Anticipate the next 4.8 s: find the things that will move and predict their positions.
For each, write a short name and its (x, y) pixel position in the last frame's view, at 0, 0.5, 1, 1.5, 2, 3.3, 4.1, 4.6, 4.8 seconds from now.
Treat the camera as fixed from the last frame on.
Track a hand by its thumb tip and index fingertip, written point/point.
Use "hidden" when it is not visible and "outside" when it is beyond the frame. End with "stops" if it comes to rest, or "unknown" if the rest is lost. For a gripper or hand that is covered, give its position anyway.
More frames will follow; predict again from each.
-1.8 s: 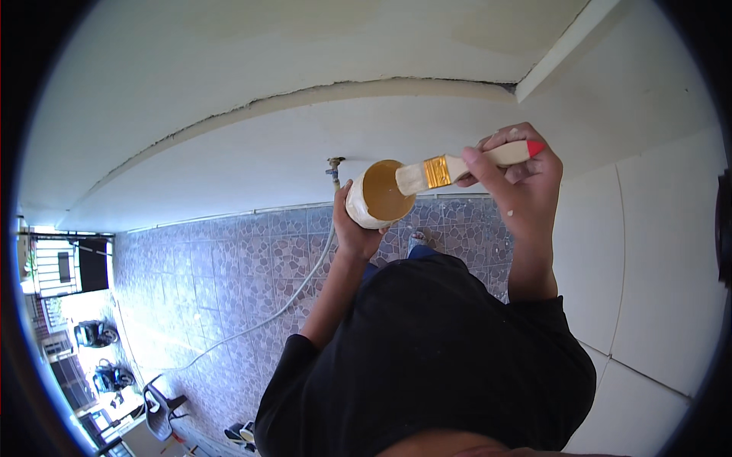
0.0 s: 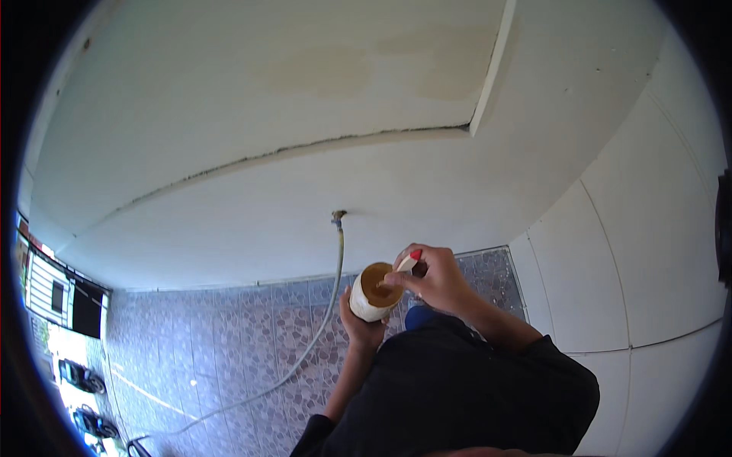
white plastic paint cup: (375, 291) (382, 267) (403, 229) (409, 214) (397, 214) (398, 217) (389, 215) stops
wooden paintbrush with red tip: (398, 272) (410, 236) (431, 194) (436, 176) (422, 176) outside outside outside outside
left hand: (345, 291)/(368, 278) (359, 264)/(379, 255) (382, 224)/(401, 217) (390, 210)/(407, 203) (374, 209)/(394, 204) (377, 209)/(399, 207) (368, 208)/(390, 204) stops
right hand: (388, 279)/(399, 270) (396, 245)/(406, 237) (419, 197)/(426, 193) (426, 177)/(434, 175) (412, 179)/(420, 177) outside outside outside outside

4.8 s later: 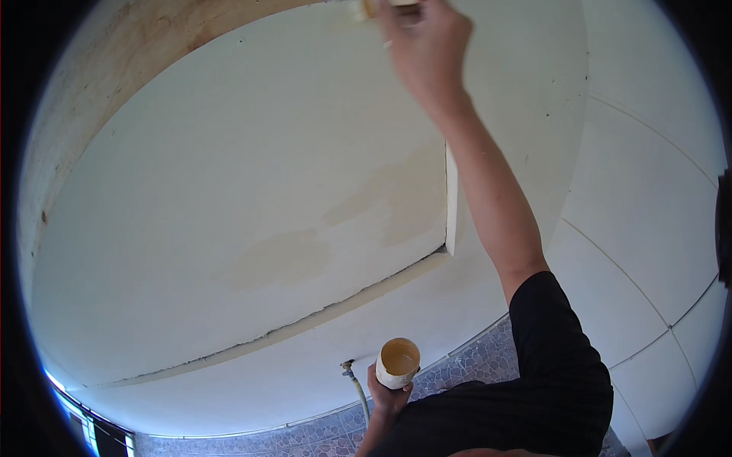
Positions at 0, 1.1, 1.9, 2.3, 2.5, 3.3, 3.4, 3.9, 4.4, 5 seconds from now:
wooden paintbrush with red tip: (395, 5) (314, 36) (424, 34) (436, 26) (353, 80) (274, 36) (329, 17) (300, 19) (243, 38) (257, 28)
right hand: (384, 5)/(388, 10) (314, 37)/(315, 35) (423, 41)/(419, 31) (416, 37)/(416, 34) (358, 91)/(349, 82) (275, 45)/(271, 40) outside/(341, 3) outside outside outside

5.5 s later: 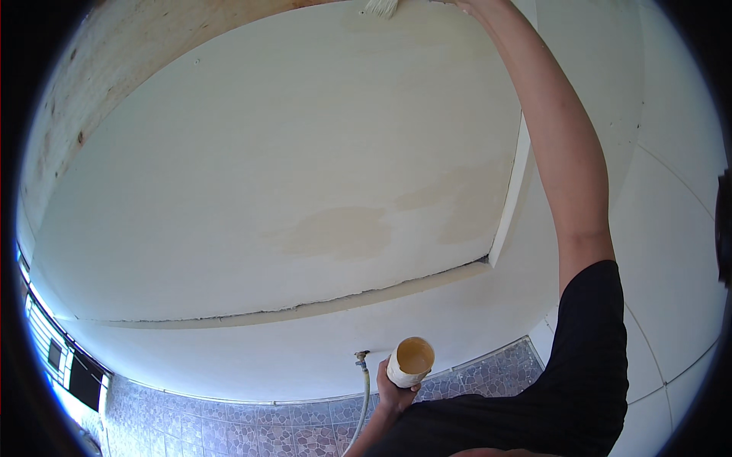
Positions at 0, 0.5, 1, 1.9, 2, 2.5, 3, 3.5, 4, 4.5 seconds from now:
white plastic paint cup: (411, 362) (413, 361) (408, 363) (407, 365) (408, 365) (411, 364) (409, 366) (386, 375) (357, 386) (357, 391)
wooden paintbrush with red tip: (383, 5) (371, 3) (385, 6) (407, 12) (408, 13) (447, 9) (291, 11) (503, 12) (157, 83) (451, 3)
left hand: (387, 359)/(409, 351) (389, 358)/(411, 351) (385, 360)/(406, 351) (385, 361)/(408, 353) (385, 361)/(408, 354) (387, 361)/(410, 353) (384, 362)/(408, 355) (364, 371)/(386, 364) (336, 384)/(358, 374) (334, 388)/(356, 380)
right hand: outside outside outside outside outside outside outside outside/(511, 3) (159, 83)/(159, 76) outside

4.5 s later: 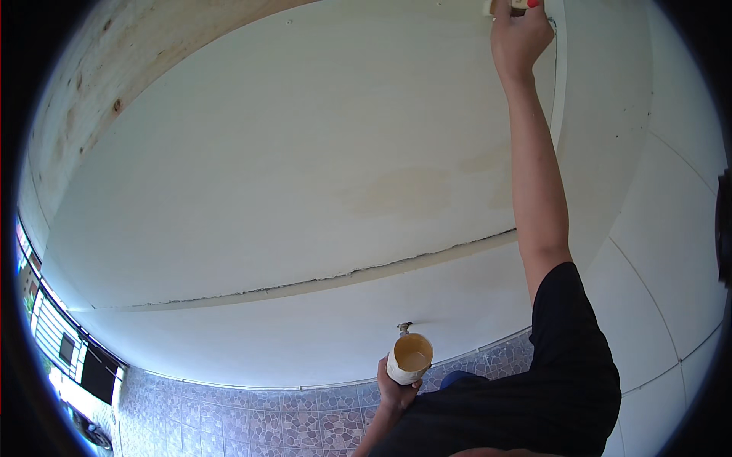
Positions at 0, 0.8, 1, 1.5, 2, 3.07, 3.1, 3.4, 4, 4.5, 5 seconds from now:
white plastic paint cup: (409, 358) (411, 362) (412, 364) (415, 366) (412, 368) (433, 359) (435, 358) (446, 350) (476, 355) (497, 380) (496, 422)
wooden paintbrush with red tip: (514, 6) (461, 2) (510, 3) (279, 10) hidden (425, 65) (447, 64) (551, 102) (507, 279) (506, 350) (514, 383)
left hand: (387, 356)/(409, 346) (388, 361)/(410, 351) (391, 363)/(412, 353) (392, 368)/(411, 357) (391, 371)/(411, 358) (412, 358)/(435, 347) (413, 358)/(436, 347) (425, 351)/(446, 339) (458, 354)/(479, 344) (481, 376)/(500, 362) (482, 425)/(495, 407)
right hand: outside outside outside (273, 3)/(281, 2) (318, 2)/outside (413, 61)/(422, 61) (440, 57)/(448, 59) (538, 97)/(541, 97) (500, 278)/(504, 279) (501, 355)/(503, 354) (509, 386)/(512, 384)

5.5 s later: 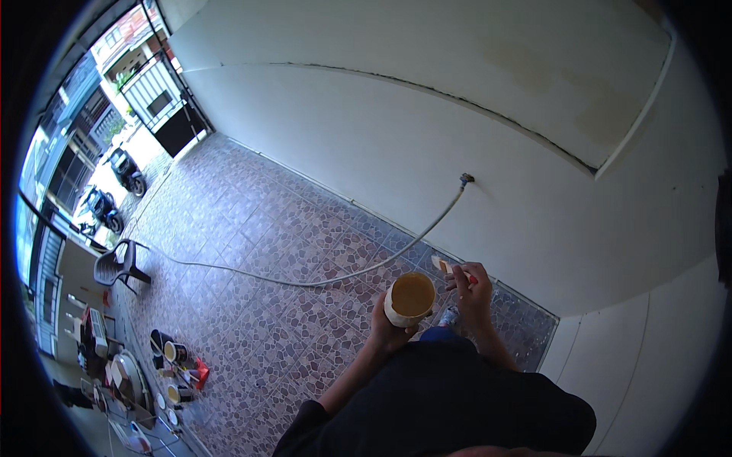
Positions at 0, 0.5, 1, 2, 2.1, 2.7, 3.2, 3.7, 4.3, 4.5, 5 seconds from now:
white plastic paint cup: (409, 299) (379, 305) (367, 296) (317, 247) (315, 246) (260, 259) (218, 284) (203, 265) (193, 226) (193, 218) (184, 198)
wooden paintbrush with red tip: (455, 271) (389, 280) (358, 284) (303, 228) (302, 227) (239, 246) (189, 265) (188, 210) (198, 184) (199, 178) (185, 164)
left hand: (386, 289)/(412, 284) (356, 299)/(378, 289) (343, 292)/(365, 280) (299, 257)/(311, 236) (298, 257)/(309, 236) (244, 271)/(253, 253) (206, 293)/(212, 276) (190, 279)/(199, 260) (180, 234)/(192, 218) (182, 225)/(193, 210) (173, 204)/(185, 193)
right hand: (455, 269)/(453, 271) (397, 306)/(395, 290) (373, 314)/(359, 297) (325, 246)/(310, 238) (325, 246)/(310, 238) (261, 263)/(246, 256) (205, 277)/(193, 272) (188, 207)/(189, 211) (204, 164)/(207, 177) (202, 166)/(207, 174) (180, 167)/(190, 166)

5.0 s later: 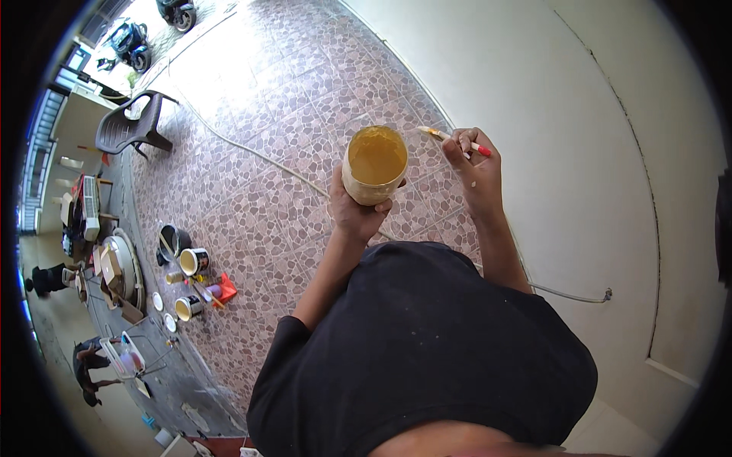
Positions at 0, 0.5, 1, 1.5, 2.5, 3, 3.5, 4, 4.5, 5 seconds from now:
white plastic paint cup: (374, 165) (354, 129) (365, 98) (398, 37) outside outside outside outside stops
wooden paintbrush with red tip: (455, 139) (434, 115) (459, 95) (509, 49) (491, 14) (496, 1) outside outside outside outside
left hand: (338, 164)/(376, 151) (327, 121)/(361, 118) (346, 88)/(375, 90) (387, 27)/(411, 34) outside outside outside outside stops
right hand: (443, 141)/(464, 152) (400, 117)/(432, 130) (439, 72)/(451, 103) (504, 33)/(507, 57) (515, 4)/(504, 17) (521, 1)/(516, 24) outside outside outside outside

